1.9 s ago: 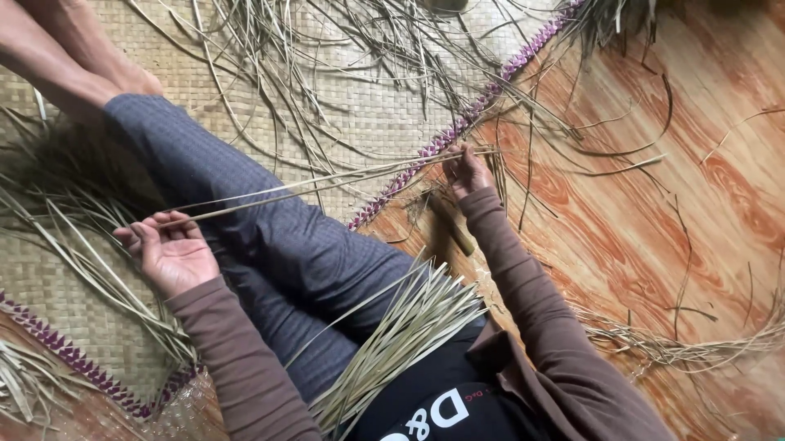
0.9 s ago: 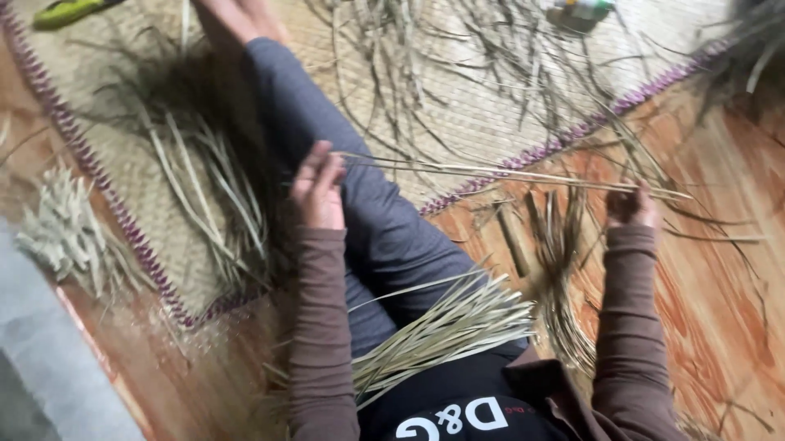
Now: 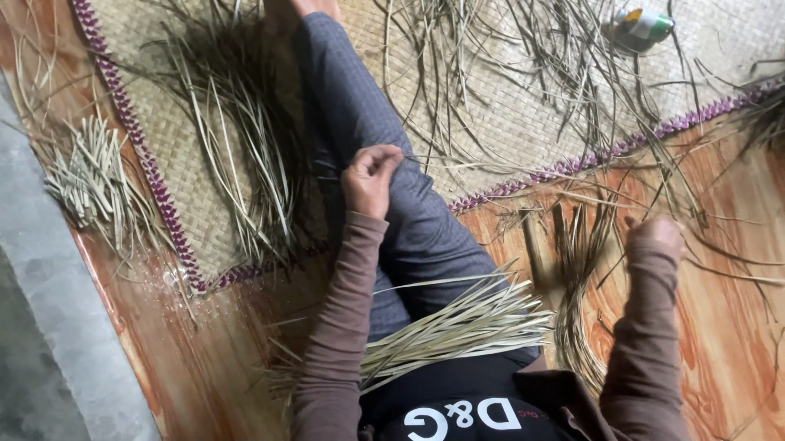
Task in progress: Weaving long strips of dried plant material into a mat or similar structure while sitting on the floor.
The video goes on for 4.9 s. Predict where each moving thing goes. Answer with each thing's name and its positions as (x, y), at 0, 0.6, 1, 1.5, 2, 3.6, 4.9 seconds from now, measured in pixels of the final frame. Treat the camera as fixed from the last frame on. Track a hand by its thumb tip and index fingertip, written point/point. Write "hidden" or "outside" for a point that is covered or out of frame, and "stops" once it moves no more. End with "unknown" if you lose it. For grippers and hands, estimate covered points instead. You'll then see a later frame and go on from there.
long split dried strip: (509, 181) (502, 196) (501, 198) (466, 184) (483, 187) hidden hidden
left hand: (400, 159)/(395, 154) (486, 190)/(500, 202) (490, 189)/(486, 181) (490, 188)/(468, 166) (464, 170)/(465, 171) (210, 327)/(171, 324) (489, 170)/(490, 169)
right hand: (626, 220)/(654, 235) (517, 196)/(508, 189) (523, 209)/(522, 203) (509, 201)/(508, 187) (538, 213)/(533, 204) (548, 238)/(540, 236) (625, 236)/(594, 234)

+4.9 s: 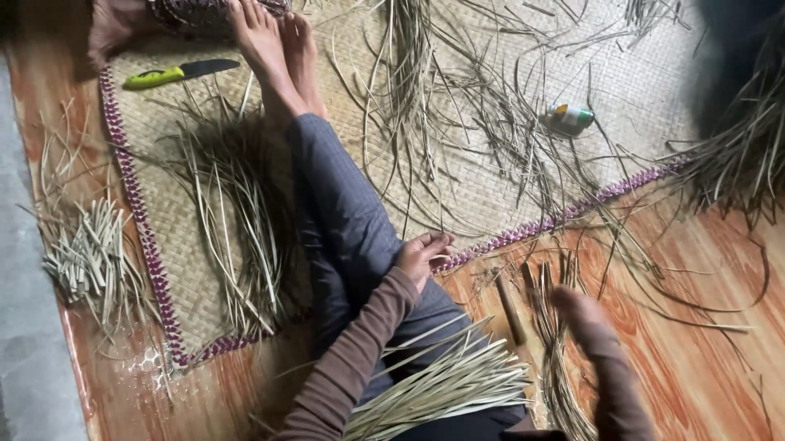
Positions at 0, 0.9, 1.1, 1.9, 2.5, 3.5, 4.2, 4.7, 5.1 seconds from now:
long split dried strip: (451, 251) (473, 247) (476, 246) (456, 260) (407, 258) (461, 257) (451, 253) (478, 261) (472, 265)
left hand: (448, 237)/(449, 237) (456, 252)/(453, 247) (453, 247)/(451, 241) (442, 270)/(439, 272) (267, 254)/(272, 256) (336, 248)/(333, 248) (422, 252)/(419, 243) (421, 246)/(418, 239) (385, 239)/(375, 241)
right hand: (573, 288)/(550, 291) (469, 258)/(473, 245) (465, 244)/(461, 235) (474, 245)/(467, 243) (519, 247)/(514, 242) (581, 258)/(590, 255) (426, 253)/(427, 255) (427, 255)/(423, 261) (437, 261)/(437, 269)

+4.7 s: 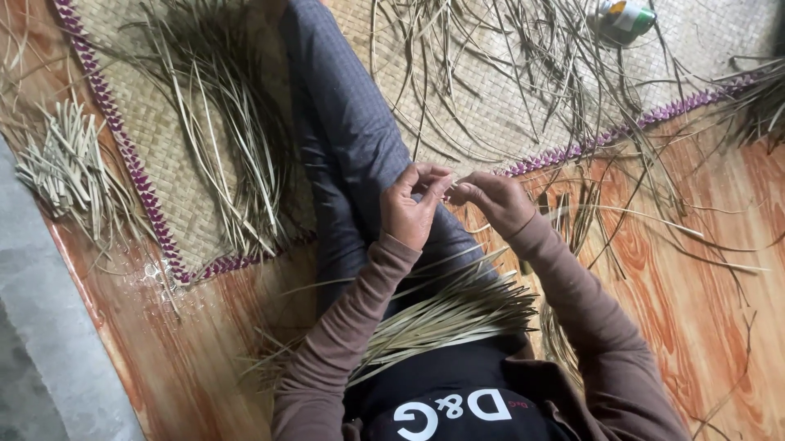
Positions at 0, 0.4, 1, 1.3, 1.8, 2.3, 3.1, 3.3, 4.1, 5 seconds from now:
long split dried strip: (521, 202) (511, 205) (415, 174) (391, 169) (494, 183) (503, 177) (488, 171) (433, 152) (396, 280) (415, 264)
left hand: (453, 178)/(450, 169) (407, 165)/(394, 167) (290, 150)/(268, 165) (342, 164)/(324, 176) (484, 187)/(479, 188) (497, 185)/(496, 177) (461, 129)/(452, 141) (380, 106)/(381, 130) (241, 316)/(195, 343) (445, 263)/(441, 266)
right hand: (457, 188)/(451, 193) (466, 193)/(464, 203) (539, 190)/(536, 188) (571, 188)/(567, 186) (495, 177)/(494, 169) (514, 192)/(513, 180) (539, 202)/(537, 211) (541, 203)/(537, 209) (480, 264)/(486, 266) (475, 262)/(479, 259)

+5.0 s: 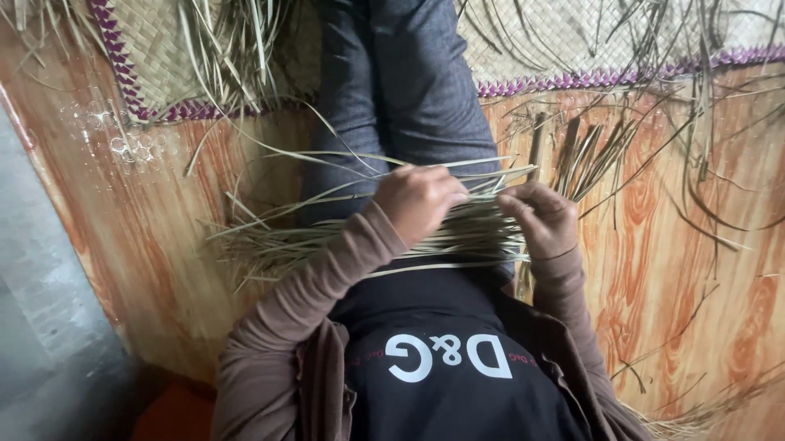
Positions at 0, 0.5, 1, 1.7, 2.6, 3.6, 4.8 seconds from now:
long split dried strip: (423, 186) (399, 193) (395, 198) (421, 206) (429, 218) (377, 202) (400, 201)
left hand: (462, 195)/(454, 197) (378, 195)/(372, 203) (372, 192)/(372, 198) (405, 203)/(404, 207) (423, 216)/(416, 221) (358, 204)/(366, 200) (390, 204)/(380, 210)
right hand: (493, 202)/(497, 199) (520, 194)/(526, 192) (546, 177)/(548, 167) (514, 183)/(518, 187) (469, 216)/(474, 215) (580, 187)/(577, 193) (518, 200)/(521, 192)

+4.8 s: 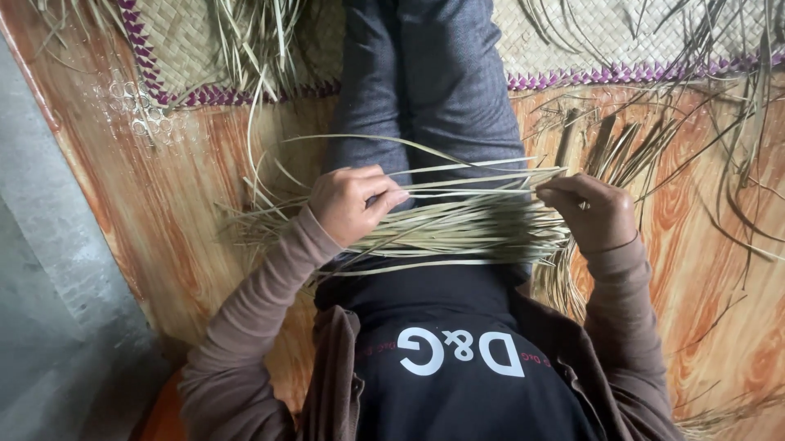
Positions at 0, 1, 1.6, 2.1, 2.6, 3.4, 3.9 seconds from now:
long split dried strip: (417, 192) (433, 209) (467, 206) (476, 200) (476, 198) (480, 194) (478, 202)
left hand: (407, 195)/(397, 200) (429, 213)/(425, 206) (476, 210)/(474, 201) (483, 208)/(482, 201) (480, 207)/(475, 202) (476, 199)/(479, 196) (486, 206)/(486, 202)
right hand: (537, 196)/(541, 188) (523, 208)/(530, 203) (516, 206)/(521, 197) (508, 208)/(511, 200) (510, 208)/(512, 203) (507, 202)/(501, 201) (503, 202)/(507, 200)

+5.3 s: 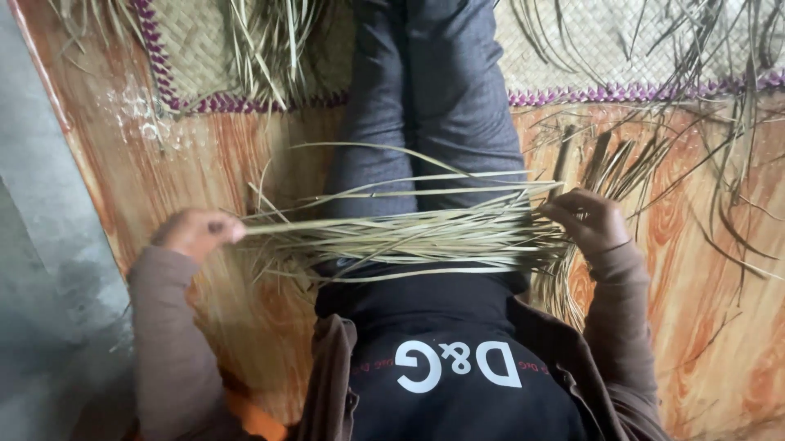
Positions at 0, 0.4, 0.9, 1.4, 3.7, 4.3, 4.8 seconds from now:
bundle of pale green dried strips: (411, 239) (411, 239) (432, 240) (422, 236) outside outside outside
left hand: (242, 235)/(241, 229) (331, 148)/(350, 125) (452, 294)/(458, 209) (431, 262)/(442, 233) (545, 93)/(541, 55) (551, 92)/(544, 57) (546, 93)/(550, 60)
right hand: (549, 215)/(549, 207) (643, 203)/(645, 178) (661, 226)/(616, 165) (633, 218)/(597, 177) outside outside outside

